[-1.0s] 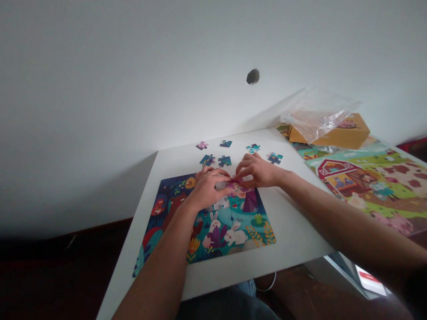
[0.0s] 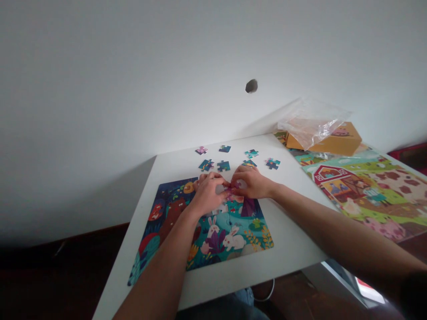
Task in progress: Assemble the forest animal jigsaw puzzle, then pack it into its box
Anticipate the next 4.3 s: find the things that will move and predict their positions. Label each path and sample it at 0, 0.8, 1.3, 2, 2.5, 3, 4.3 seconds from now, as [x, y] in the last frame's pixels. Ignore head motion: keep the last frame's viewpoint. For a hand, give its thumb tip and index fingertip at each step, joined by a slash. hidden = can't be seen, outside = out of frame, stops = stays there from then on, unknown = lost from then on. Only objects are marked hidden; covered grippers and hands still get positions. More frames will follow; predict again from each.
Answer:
dark blue edge puzzle piece: [223, 166] [223, 166] [223, 166] [233, 170] [242, 171] [244, 182] [245, 182]
left hand: [229, 192]/[229, 186] [207, 177]/[207, 166] [208, 177]/[206, 172] [226, 186]/[230, 178] [230, 191]/[231, 180] [231, 191]/[234, 181] [237, 182]/[243, 182]
right hand: [234, 191]/[232, 187] [233, 191]/[229, 183] [233, 192]/[229, 185] [236, 174]/[233, 167] [245, 169]/[240, 162] [243, 179]/[239, 175] [266, 166]/[275, 158]

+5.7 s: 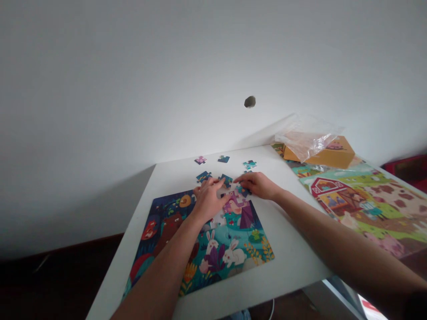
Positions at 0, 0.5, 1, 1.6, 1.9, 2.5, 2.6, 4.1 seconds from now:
pink peacock-feather puzzle piece: [200, 160] [200, 160] [200, 160] [200, 160] [207, 161] [220, 163] [226, 161] [237, 196]
dark blue edge puzzle piece: [226, 180] [226, 180] [226, 180] [214, 180] [207, 178] [205, 176] [205, 175] [226, 184]
teal and purple puzzle piece: [244, 190] [240, 192] [250, 177] [269, 176] stops
left hand: [229, 194]/[226, 179] [228, 195]/[226, 180] [228, 192]/[226, 179] [209, 183]/[212, 178] [201, 180]/[205, 176] [199, 178]/[201, 173] [198, 178]/[201, 173] [224, 195]/[225, 183]
right hand: [242, 185]/[234, 184] [238, 191]/[231, 189] [252, 173]/[247, 175] [235, 165]/[227, 163] [204, 167]/[193, 163] [220, 168]/[222, 162] [229, 165]/[228, 159] [240, 194]/[239, 183]

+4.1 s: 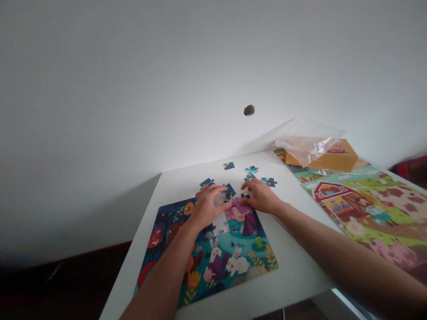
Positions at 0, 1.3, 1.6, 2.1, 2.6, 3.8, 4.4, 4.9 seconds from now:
pink peacock-feather puzzle piece: [240, 203] hidden [251, 209] stops
dark blue edge puzzle piece: [229, 191] [228, 198] [234, 193] [238, 193] [232, 194] [206, 190] [207, 192] [209, 194]
teal and purple puzzle piece: [270, 182] [270, 182] [270, 182] [270, 182] [270, 182] [267, 183] [264, 184] [232, 202]
left hand: [227, 202]/[228, 189] [199, 199]/[207, 187] [212, 197]/[217, 193] [211, 196]/[214, 194] [211, 196]/[214, 193] [204, 193]/[202, 187] [206, 194]/[204, 187] [206, 195]/[206, 187]
right hand: [242, 200]/[242, 189] [235, 200]/[231, 193] [240, 194]/[236, 188] [241, 187]/[236, 185] [237, 196]/[232, 188] [269, 185]/[272, 179] [268, 189]/[266, 180] [237, 199]/[233, 192]

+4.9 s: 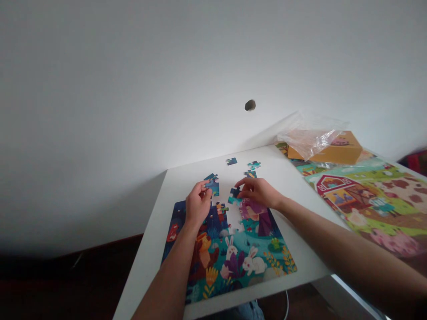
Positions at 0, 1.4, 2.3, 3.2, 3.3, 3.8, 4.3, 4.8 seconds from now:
dark blue edge puzzle piece: [213, 188] [215, 190] [226, 199] [239, 187] [240, 185] [237, 183] [243, 181] [249, 180]
teal and purple puzzle piece: [235, 196] [226, 209] [232, 205] stops
left hand: [210, 189]/[210, 182] [213, 190]/[213, 183] [225, 195]/[226, 197] [210, 190]/[213, 186] [203, 190]/[206, 185] [209, 188]/[211, 187] [207, 187]/[210, 186] [212, 193]/[212, 182]
right hand: [240, 193]/[236, 186] [233, 204]/[234, 185] [232, 195]/[227, 196] [240, 185]/[237, 181] [242, 182]/[239, 179] [241, 181]/[242, 182] [247, 182]/[242, 175] [252, 177]/[249, 174]

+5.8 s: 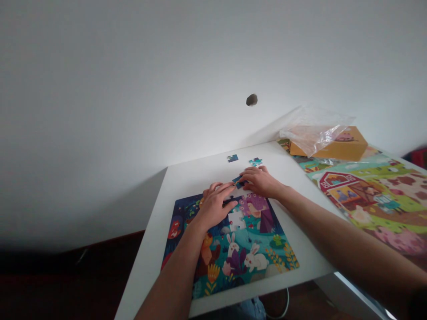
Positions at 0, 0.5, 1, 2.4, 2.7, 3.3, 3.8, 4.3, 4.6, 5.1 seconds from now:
dark blue edge puzzle piece: hidden hidden hidden [267, 180] [265, 178] [255, 181] [251, 176] [220, 187] [218, 190] [216, 188]
left hand: [235, 201]/[238, 187] [235, 201]/[241, 194] [234, 201]/[243, 195] [231, 200]/[236, 199] [229, 199]/[233, 197] [229, 198]/[234, 195] [211, 190]/[218, 184] [208, 186]/[212, 181] [211, 184]/[213, 184] [209, 185]/[211, 186]
right hand: [244, 187]/[239, 183] [245, 192]/[240, 189] [245, 194]/[244, 188] [265, 182]/[269, 172] [265, 181]/[268, 173] [255, 175]/[253, 174] [254, 173]/[250, 170] [227, 187]/[225, 183] [223, 190]/[223, 186] [222, 187]/[220, 179]

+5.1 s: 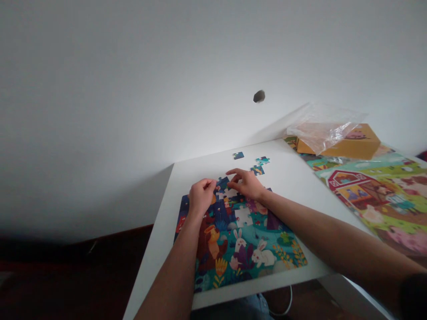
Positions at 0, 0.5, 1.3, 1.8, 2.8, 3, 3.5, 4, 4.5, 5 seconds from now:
dark puzzle piece with yellow marks: [258, 170] [258, 170] [258, 170] [260, 167] [264, 162] [249, 176] [232, 188] [235, 189] stops
left hand: [215, 181]/[217, 183] [216, 184]/[219, 183] [220, 190]/[220, 186] [219, 193]/[221, 187] [217, 191]/[221, 187] [217, 191]/[221, 187] [223, 192]/[227, 189] stops
right hand: [228, 184]/[226, 175] [227, 185]/[225, 184] [226, 195]/[223, 187] [243, 177]/[238, 177] [266, 168]/[268, 163] [252, 170]/[247, 168] [237, 184]/[232, 181] [236, 184]/[237, 172] [266, 162]/[268, 153] [265, 164]/[265, 160]

